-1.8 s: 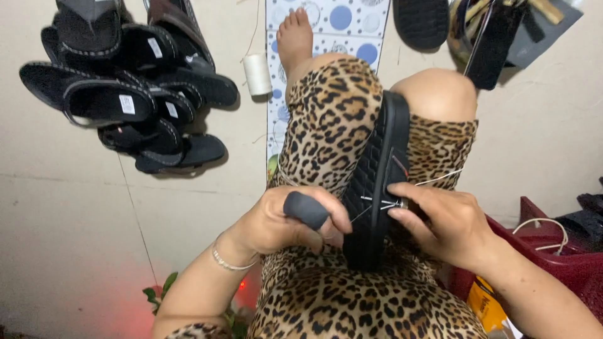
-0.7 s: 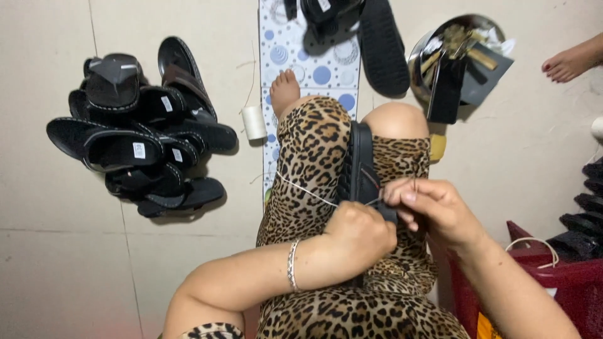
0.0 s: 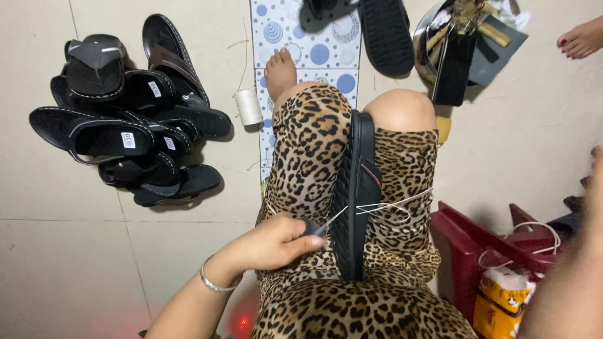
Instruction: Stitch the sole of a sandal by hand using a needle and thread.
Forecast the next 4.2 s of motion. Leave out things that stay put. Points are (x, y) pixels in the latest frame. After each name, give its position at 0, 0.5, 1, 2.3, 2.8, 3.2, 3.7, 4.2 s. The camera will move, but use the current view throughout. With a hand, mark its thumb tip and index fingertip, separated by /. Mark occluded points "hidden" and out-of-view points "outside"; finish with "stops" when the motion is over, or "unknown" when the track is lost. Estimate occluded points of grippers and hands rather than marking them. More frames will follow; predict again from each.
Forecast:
black sandal with red-striped strap: (354, 195) (354, 195) (354, 195) (362, 184) (356, 188) (360, 185) (365, 177) (379, 202)
stitching awl: hidden hidden hidden (371, 202) (385, 199) (459, 211) (424, 208) hidden
white stitching thread: (372, 208) (398, 190) (370, 206) (370, 206) (357, 205) (384, 203) (379, 197) (371, 232)
left hand: (317, 240)/(299, 251) (258, 75)/(291, 88) (343, 198)/(334, 153) (362, 229)/(356, 156) (335, 201)/(347, 197) (313, 206)/(325, 173) (387, 226)/(378, 238) (369, 244)/(375, 243)
right hand: (514, 167)/(519, 149) (410, 212)/(406, 257) (405, 227)/(383, 196) (372, 211)/(372, 193) (376, 206)/(372, 183) (448, 225)/(430, 195) (402, 205)/(399, 205) (382, 226)/(377, 229)

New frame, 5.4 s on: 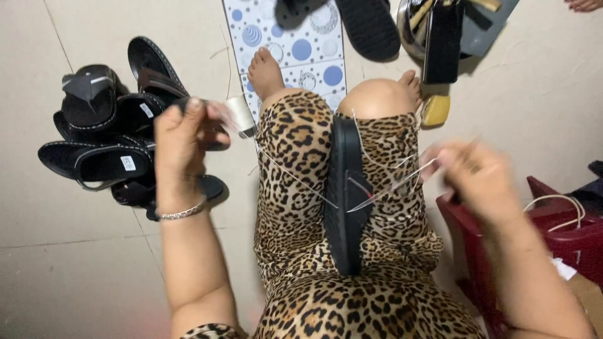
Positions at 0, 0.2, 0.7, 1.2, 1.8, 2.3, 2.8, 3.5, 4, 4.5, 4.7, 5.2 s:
stitching awl: (454, 188) (434, 193) (388, 204) (364, 195) (436, 201) hidden hidden hidden (385, 215) (375, 204) (354, 201) (393, 206)
white stitching thread: (377, 196) (356, 206) (356, 206) (335, 206) (361, 210) (351, 267) (366, 200) (355, 205) (363, 181) (363, 181) (363, 181) (368, 207)
left hand: (200, 98)/(215, 116) (251, 164)/(248, 131) (342, 228)/(330, 156) (307, 232)/(317, 219) (329, 222)/(318, 227) (335, 279)/(315, 267) (307, 232)/(296, 240) (208, 95)/(236, 102) (331, 227)/(323, 163) (349, 233)/(336, 166) (344, 233)/(315, 165) (346, 222)/(351, 203)
right hand: (439, 154)/(431, 156) (413, 204)/(396, 174) (396, 218)/(360, 202) (361, 206)/(356, 181) (433, 213)/(413, 190) (353, 237)/(333, 227) (551, 129)/(550, 120) (399, 190)/(403, 226) (396, 221)/(371, 199) (388, 213)/(365, 204) (354, 210)/(347, 189) (402, 220)/(378, 189)

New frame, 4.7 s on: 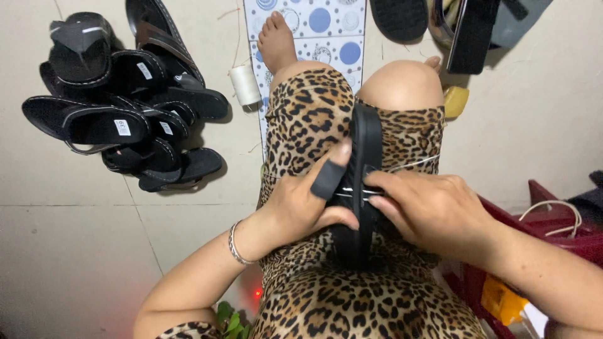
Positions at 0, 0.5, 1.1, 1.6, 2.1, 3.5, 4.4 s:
black sandal with red-striped strap: (361, 186) (374, 183) (372, 183) (366, 191) (359, 193) (366, 187) (365, 182)
stitching awl: (375, 193) (412, 201) (441, 198) hidden hidden (411, 198) (401, 187)
white stitching thread: (400, 168) (395, 201) (394, 202) (363, 250) (386, 199) (412, 179) (375, 190)
left hand: (361, 225)/(341, 151) (366, 214)/(371, 195) (403, 233)/(389, 247) outside/(324, 335) (318, 256)/(332, 265) (362, 218)/(361, 139) (320, 220)/(337, 213)
right hand: (375, 203)/(369, 179) (420, 216)/(400, 182) (418, 211)/(413, 209) (368, 228)/(354, 218) outside (412, 208)/(384, 190) (396, 192)/(395, 168)

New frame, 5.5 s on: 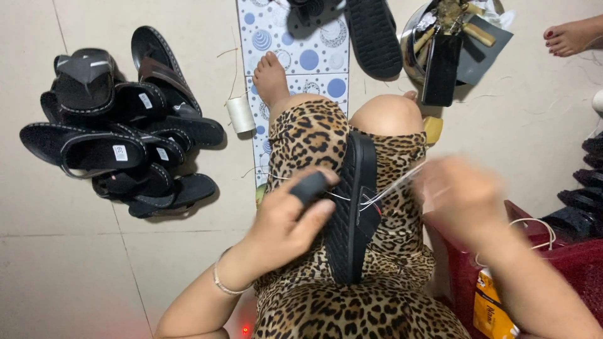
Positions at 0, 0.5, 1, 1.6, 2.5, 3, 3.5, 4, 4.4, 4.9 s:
black sandal with red-striped strap: (352, 207) (352, 207) (352, 207) (357, 208) (366, 212) (369, 215) (368, 213) (367, 220) stops
stitching awl: hidden (392, 235) (392, 226) (392, 215) (388, 205) (384, 210) (383, 210) (420, 219) (409, 206) (439, 198)
white stitching thread: (379, 197) (366, 221) (373, 214) (387, 198) (379, 208) (382, 210) (377, 212) (379, 212) (381, 204) (388, 212)
left hand: (326, 205)/(330, 182) (335, 166)/(344, 161) (251, 61)/(268, 74) (350, 231)/(351, 160) (335, 210)/(332, 200) (351, 228)/(353, 218) (364, 231)/(347, 241) (337, 229)/(343, 201) (307, 204)/(309, 181) (336, 246)/(349, 253)
right hand: (442, 177)/(441, 167) (392, 245)/(391, 220) (438, 182)/(444, 208) (395, 225)/(372, 208) (386, 216)/(380, 191) (385, 215)/(378, 189) (387, 217)/(379, 191) (428, 220)/(412, 214) (417, 221)/(395, 194) unknown

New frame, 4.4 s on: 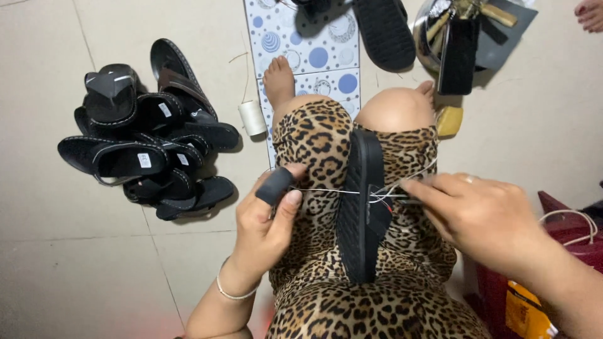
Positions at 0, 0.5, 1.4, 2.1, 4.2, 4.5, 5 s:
stitching awl: (415, 198) (446, 188) (514, 168) (414, 205) hidden (399, 228) (432, 207)
white stitching thread: (382, 196) (388, 204) (392, 209) (404, 195) (398, 194) (386, 221) (378, 204)
left hand: (299, 196)/(302, 174) (332, 238)/(348, 246) (227, 93)/(224, 101) (361, 229)/(360, 159) (332, 242)/(342, 241) (319, 140)/(331, 131) (227, 59)/(248, 67)

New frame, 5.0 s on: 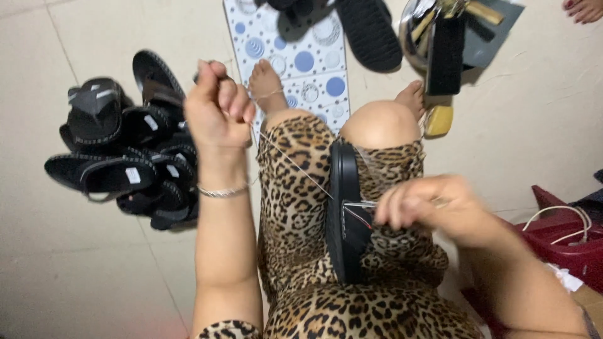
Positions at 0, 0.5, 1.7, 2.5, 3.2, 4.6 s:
black sandal with red-striped strap: (347, 213) (344, 209) (338, 213) (345, 198) (346, 216) (346, 216)
stitching awl: (415, 204) (382, 202) (398, 200) (429, 193) (421, 197) hidden
white stitching thread: (360, 204) (348, 201) (361, 202) (368, 189) (368, 206) (378, 203)
left hand: (201, 62)/(222, 70) (326, 213)/(323, 193) (297, 198)/(292, 173) (358, 219)/(355, 237) (383, 285)/(354, 278) (325, 241)/(291, 259)
right hand: (406, 208)/(401, 227) (392, 211)/(361, 195) (413, 201)/(398, 199) (397, 198)/(392, 194) (393, 206)/(391, 212) (553, 113)/(557, 111)

